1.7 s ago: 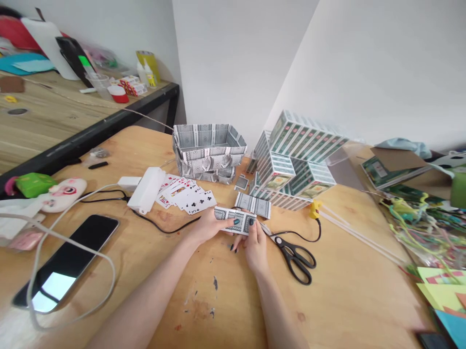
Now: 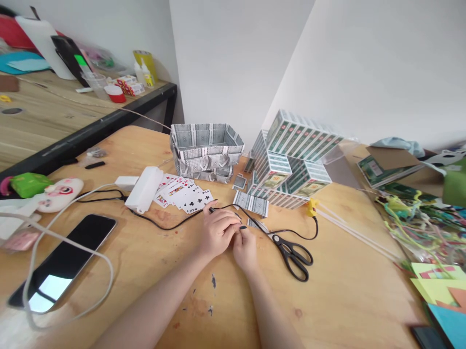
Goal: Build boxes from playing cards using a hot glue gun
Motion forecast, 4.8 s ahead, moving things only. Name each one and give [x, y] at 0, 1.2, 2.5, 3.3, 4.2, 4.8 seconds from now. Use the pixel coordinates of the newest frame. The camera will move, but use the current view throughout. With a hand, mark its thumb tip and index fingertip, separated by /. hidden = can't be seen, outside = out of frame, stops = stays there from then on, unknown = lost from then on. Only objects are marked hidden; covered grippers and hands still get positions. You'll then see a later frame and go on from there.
folded playing-card panel: [233, 220] [228, 218] [235, 205] [219, 215] [221, 221] [233, 220]
left hand: [239, 221]/[241, 227] [235, 219]/[233, 229] [226, 207]/[219, 188] [203, 190]/[214, 185] [215, 197]/[220, 195] [218, 201]/[224, 198]
right hand: [236, 229]/[230, 237] [230, 228]/[225, 238] [238, 225]/[245, 212] [237, 223]/[231, 227] [230, 227]/[223, 229] [229, 233]/[242, 214]

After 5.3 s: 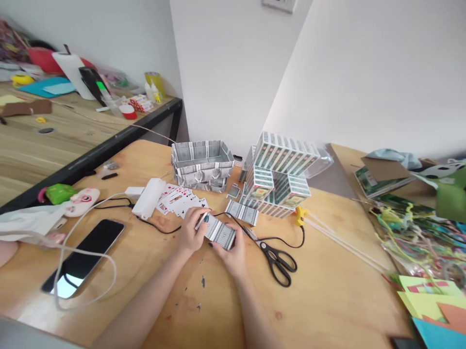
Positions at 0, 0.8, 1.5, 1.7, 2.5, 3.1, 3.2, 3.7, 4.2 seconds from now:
folded playing-card panel: [218, 231] [237, 247] [254, 252] [258, 254] [230, 254] [240, 224] [233, 221] [197, 228] [196, 230]
open playing-card tray: [202, 156] [197, 164] [203, 249] [211, 246] [201, 252] [203, 215] [202, 216] stops
left hand: [206, 220]/[211, 213] [190, 188]/[190, 187] [217, 277]/[227, 273] [230, 270]/[240, 267] [180, 250]/[185, 223] [187, 213]/[190, 194] [185, 212]/[189, 198] [162, 223]/[172, 223] [171, 226]/[181, 228]
right hand: [214, 244]/[227, 228] [244, 248]/[235, 241] [257, 250]/[253, 248] [261, 254]/[260, 246] [232, 250]/[228, 243] [241, 235]/[243, 226] [236, 239]/[240, 226] [199, 241]/[208, 220] [198, 241]/[203, 220]

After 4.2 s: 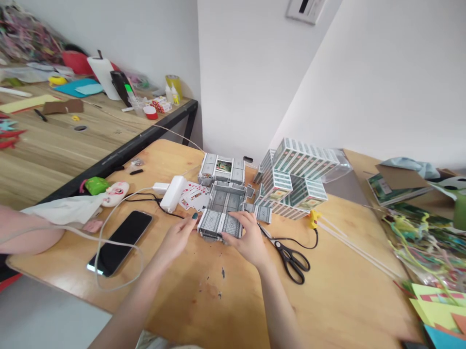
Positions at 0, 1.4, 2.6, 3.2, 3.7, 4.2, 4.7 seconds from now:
folded playing-card panel: [220, 224] [225, 229] [229, 235] [228, 235] [228, 235] [227, 240] [233, 233]
left hand: [199, 218]/[204, 222] [209, 225]/[211, 223] [208, 236]/[209, 231] [207, 232]/[212, 230] [207, 230]/[212, 238] [208, 233]/[210, 226] [216, 256]/[208, 218]
right hand: [223, 234]/[227, 215] [227, 240]/[233, 221] [233, 248]/[239, 227] [232, 248]/[235, 225] [231, 248]/[234, 226] [229, 254]/[235, 231] [239, 244]/[244, 225]

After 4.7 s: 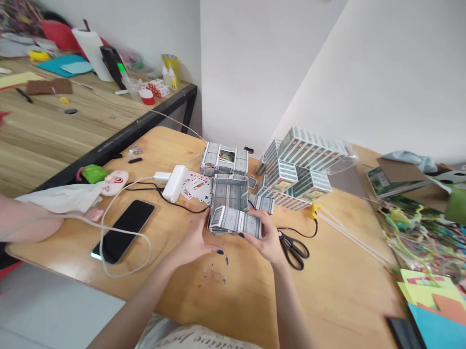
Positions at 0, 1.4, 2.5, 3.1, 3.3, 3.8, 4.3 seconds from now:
folded playing-card panel: [238, 222] [247, 252] [256, 246] [241, 241] [238, 241] [240, 242] [247, 234]
open playing-card tray: [229, 202] [244, 207] [245, 207] [244, 204] [244, 204] [245, 204] [241, 207]
left hand: [221, 244]/[211, 207] [232, 236]/[235, 210] [232, 223]/[237, 209] [230, 218]/[233, 219] [227, 218]/[230, 219] [226, 216]/[230, 205] [228, 218]/[225, 204]
right hand: [244, 233]/[248, 215] [246, 238]/[247, 228] [249, 222]/[244, 226] [239, 220]/[241, 229] [237, 219]/[241, 229] [238, 220]/[239, 229] [253, 213]/[256, 210]

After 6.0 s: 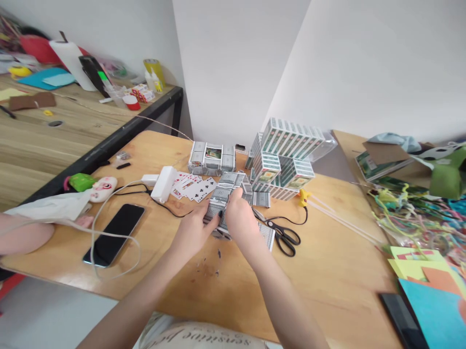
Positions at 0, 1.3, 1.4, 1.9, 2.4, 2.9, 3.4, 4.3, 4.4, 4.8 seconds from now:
folded playing-card panel: [233, 223] [243, 224] [242, 224] [242, 223] [234, 224] [205, 221] [208, 218] stops
open playing-card tray: [228, 201] [230, 202] [230, 201] [229, 201] [229, 198] [215, 198] stops
left hand: [216, 215]/[216, 206] [220, 216]/[218, 203] [220, 216]/[219, 204] [222, 216]/[218, 203] [220, 221]/[216, 199] [188, 214]/[196, 204] [186, 213]/[192, 204] [189, 209]/[192, 204] stops
right hand: [233, 205]/[227, 200] [235, 213]/[240, 219] [234, 213]/[239, 218] [232, 214]/[238, 216] [228, 210]/[230, 212] [198, 205]/[204, 213] [223, 231]/[228, 216] [224, 230]/[229, 212] stops

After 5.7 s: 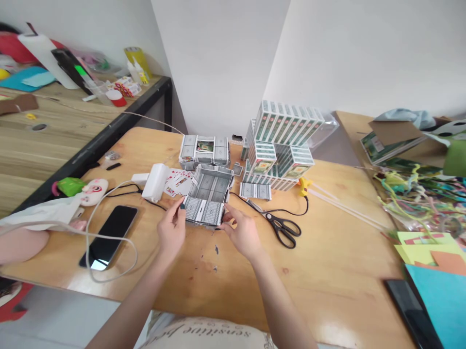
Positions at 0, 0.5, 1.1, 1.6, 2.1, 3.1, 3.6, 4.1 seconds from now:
left hand: [183, 209]/[183, 200] [217, 215]/[188, 193] [216, 215]/[188, 193] [216, 214]/[188, 192] [189, 207]/[187, 194] [185, 200]/[193, 195] [184, 198]/[193, 197] [217, 230]/[218, 207]
right hand: [222, 226]/[221, 206] [219, 227]/[221, 207] [216, 228]/[220, 211] [225, 218]/[222, 210] [218, 208]/[224, 221] [222, 211]/[226, 211] [219, 210]/[225, 213] [222, 214]/[222, 212]

